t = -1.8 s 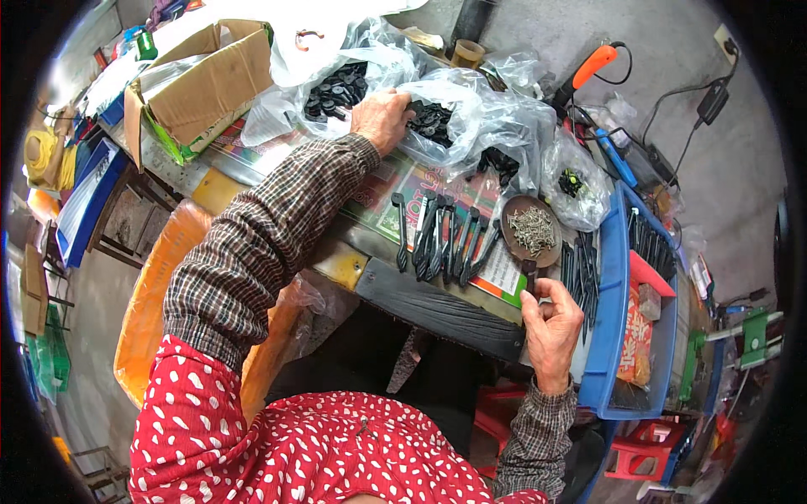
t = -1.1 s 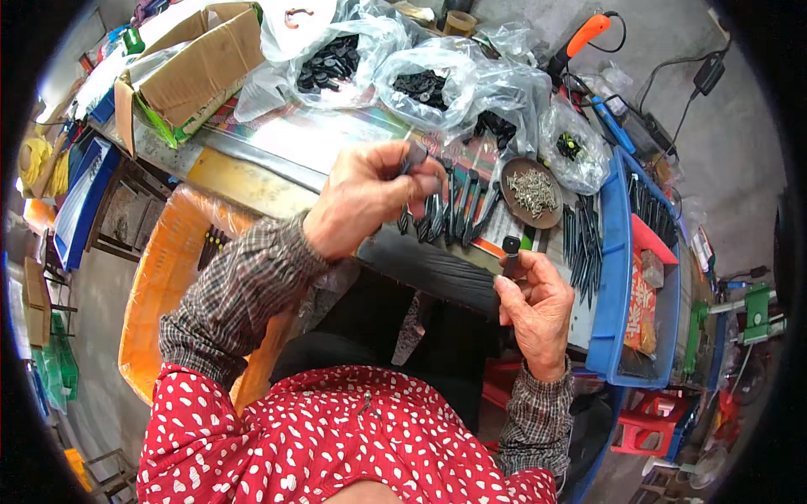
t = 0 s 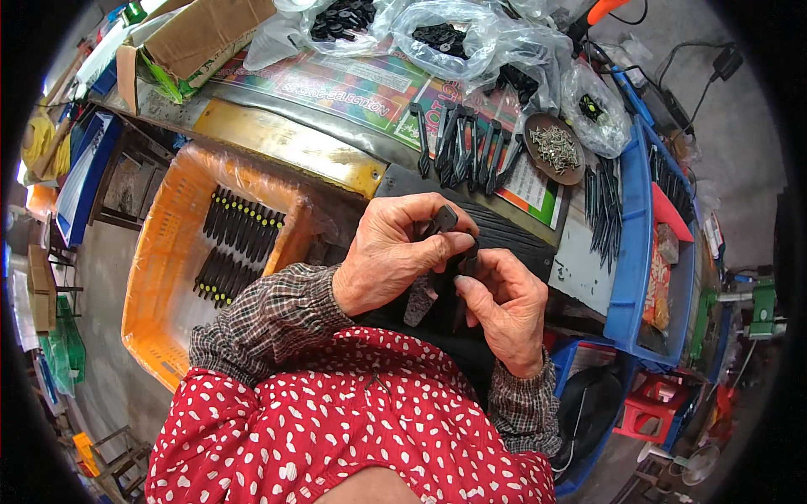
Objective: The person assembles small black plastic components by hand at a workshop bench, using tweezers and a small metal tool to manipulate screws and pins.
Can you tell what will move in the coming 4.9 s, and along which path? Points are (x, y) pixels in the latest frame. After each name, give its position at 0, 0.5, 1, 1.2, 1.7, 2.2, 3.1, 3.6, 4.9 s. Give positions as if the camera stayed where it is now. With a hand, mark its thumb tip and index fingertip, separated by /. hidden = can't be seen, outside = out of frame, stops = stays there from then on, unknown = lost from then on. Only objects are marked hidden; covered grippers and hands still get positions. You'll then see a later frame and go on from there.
black pointed compass leg: hidden (461, 280) (455, 281) (453, 282) (450, 282) (449, 283) (459, 286) (454, 286) (431, 298)
black compass leg with pencil holder: (435, 227) (437, 225) (429, 225) (429, 225) (431, 225) (431, 226) (422, 251) (426, 257) (442, 270)
left hand: (468, 242)/(470, 235) (463, 240)/(465, 233) (458, 241)/(459, 235) (455, 243)/(458, 238) (456, 242)/(458, 239) (455, 242)/(457, 238) (425, 259)/(442, 251) (423, 265)/(429, 263) (444, 276)/(446, 276)

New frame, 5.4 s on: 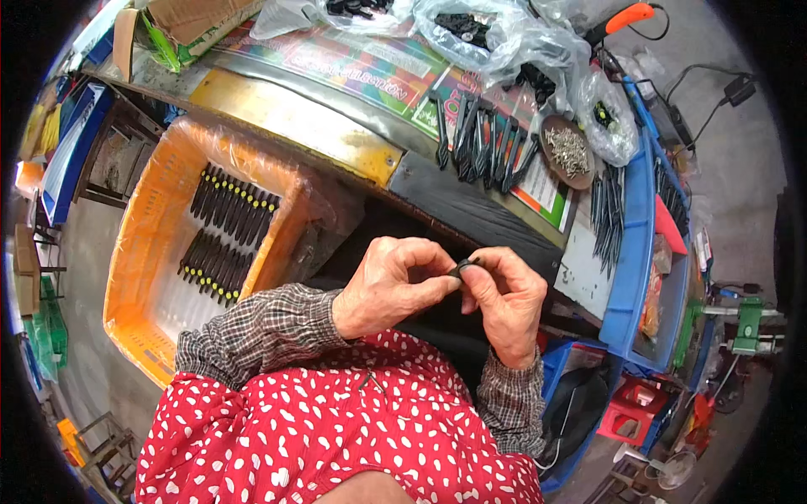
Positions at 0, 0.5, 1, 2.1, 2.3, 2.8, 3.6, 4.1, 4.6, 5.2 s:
black pointed compass leg: (451, 273) (458, 264) hidden (323, 160) (315, 154) (311, 165) (399, 249) (414, 259) (416, 268) (412, 279)
black compass leg with pencil holder: (449, 272) (455, 263) hidden (321, 157) (314, 153) (309, 164) (397, 244) (412, 256) (414, 265) (409, 277)
black compass head cap with stem: hidden hidden hidden hidden hidden (374, 32) (458, 221) (460, 234) (455, 255) (448, 269)
left hand: (451, 284)/(446, 278) (458, 272)/(458, 275) (458, 257)/(461, 260) (325, 163)/(331, 166) (318, 160)/(324, 162) (313, 169)/(322, 175) (401, 248)/(406, 260) (416, 262)/(420, 270) (417, 271)/(422, 281) (418, 290)/(419, 270)
right hand: (467, 270)/(468, 263) (475, 259)/(475, 258) (472, 242)/(477, 245) (369, 14)/(377, 8) (376, 11)/(383, 7) (389, 28)/(387, 18) (474, 220)/(473, 200) (478, 235)/(477, 219) (471, 250)/(469, 235) (464, 273)/(461, 255)

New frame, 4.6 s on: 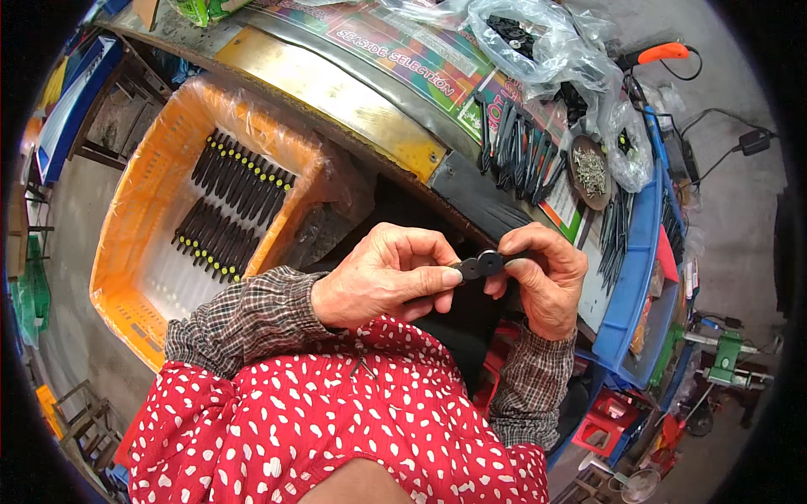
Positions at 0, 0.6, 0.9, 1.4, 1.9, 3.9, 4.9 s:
black compass leg with pencil holder: (453, 267) (444, 278) (452, 283) (448, 283) hidden hidden hidden
black compass head cap with stem: (492, 262) (484, 275) (480, 281) (476, 281) (465, 293) hidden (494, 263)
left hand: (456, 275)/(457, 283) (451, 292)/(456, 273) (445, 295)/(457, 276) (456, 294)/(453, 292) (450, 302)/(445, 311) unknown
right hand: (509, 260)/(508, 244) (499, 281)/(497, 262) (491, 287)/(492, 266) (487, 276)/(482, 262) (475, 279)/(468, 279) (585, 210)/(595, 199) (490, 284)/(506, 277)

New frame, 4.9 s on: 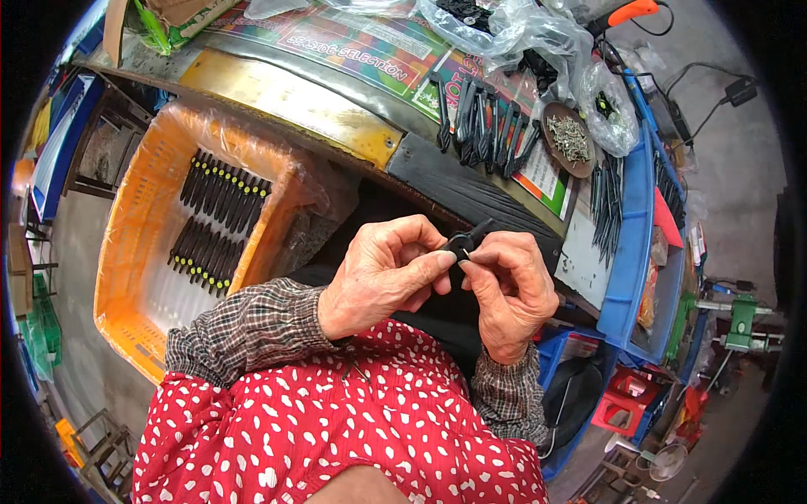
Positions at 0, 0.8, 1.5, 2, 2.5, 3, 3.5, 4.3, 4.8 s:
small silver screw: (465, 255) (447, 245) (454, 252) (459, 257) (456, 257) hidden hidden hidden hidden
left hand: (449, 258)/(448, 263) (435, 259)/(432, 253) (438, 262)/(438, 257) (442, 268)/(442, 270) (439, 268)/(440, 271) (434, 264)/(436, 265) (437, 267)/(437, 268) (456, 271)/(460, 227) (451, 254)/(465, 223)
right hand: (464, 264)/(479, 255) (450, 251)/(467, 245) (449, 249)/(452, 235) (472, 235)/(460, 225) (468, 237)/(455, 235) (443, 252)/(447, 235) (450, 252)/(451, 232) (476, 236)/(476, 232) (520, 240)/(523, 234)

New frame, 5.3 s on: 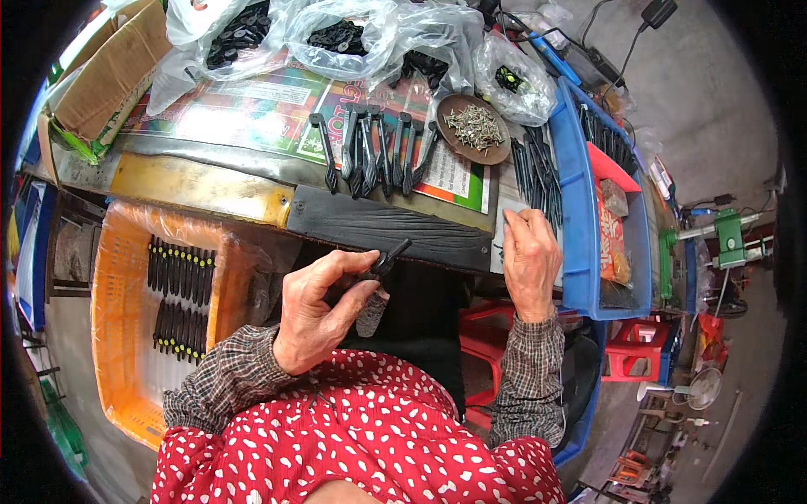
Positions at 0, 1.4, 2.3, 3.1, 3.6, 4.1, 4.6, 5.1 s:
black pointed compass leg: (359, 278) (371, 279) (372, 278) (343, 237) (263, 158) (260, 142) (254, 148) (248, 154)
black compass leg with pencil holder: (357, 276) (371, 277) (372, 276) (345, 234) (261, 155) (258, 138) (250, 145) (242, 153)
black compass head cap with stem: (386, 262) (384, 265) (381, 265) (351, 222) (279, 140) (271, 135) (293, 110) (281, 123)
slim black pointed plastic leg: hidden hidden hidden hidden (541, 201) (544, 212) (559, 229) (461, 284)
left hand: (366, 284)/(372, 259) (373, 288)/(378, 262) (373, 288)/(377, 264) (348, 252)/(352, 217) (269, 164)/(275, 137) (260, 146)/(263, 126) (297, 148)/(304, 112) (448, 299)/(465, 273)
right hand: (511, 228)/(511, 212) (494, 280)/(503, 244) (489, 285)/(499, 257) (540, 222)/(544, 217) (535, 208)/(545, 219) (541, 225)/(549, 236) (558, 244)/(567, 242) (468, 287)/(475, 275)

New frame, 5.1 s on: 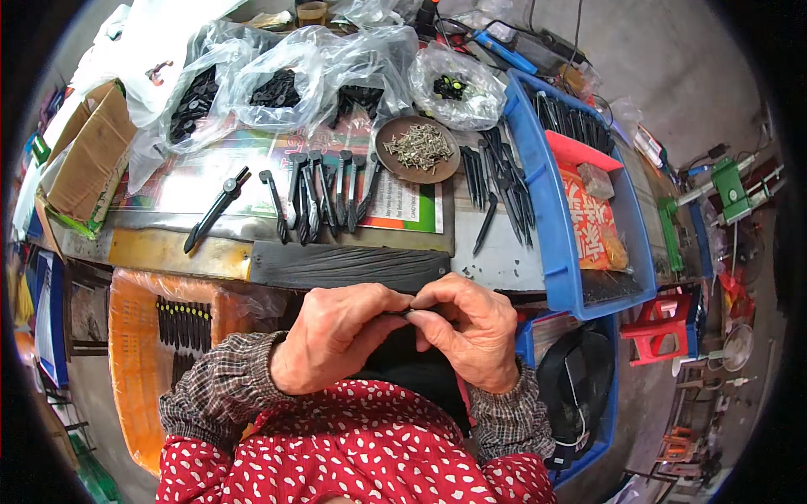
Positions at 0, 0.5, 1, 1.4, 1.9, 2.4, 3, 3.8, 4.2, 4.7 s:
slim black pointed plastic leg: (406, 311) (399, 304) (393, 313) (394, 313) (395, 309) (394, 314) (393, 308) (392, 307) (390, 308) (382, 304)
left hand: (398, 327)/(406, 300) (391, 318)/(395, 301) (390, 324)/(389, 311) (391, 322)/(391, 312) (391, 320)/(390, 311) (390, 322)/(390, 314) (386, 321)/(385, 312) (387, 317)/(387, 307) (388, 319)/(386, 308) (376, 314)/(377, 303)
right hand: (415, 312)/(419, 299) (408, 288)/(421, 295) (407, 300)/(421, 300) (410, 301)/(420, 296) (406, 298)/(418, 296) (414, 303)/(422, 302) (411, 300)/(410, 298) (409, 298)/(408, 294) (403, 298)/(407, 297) (396, 294)/(393, 287)

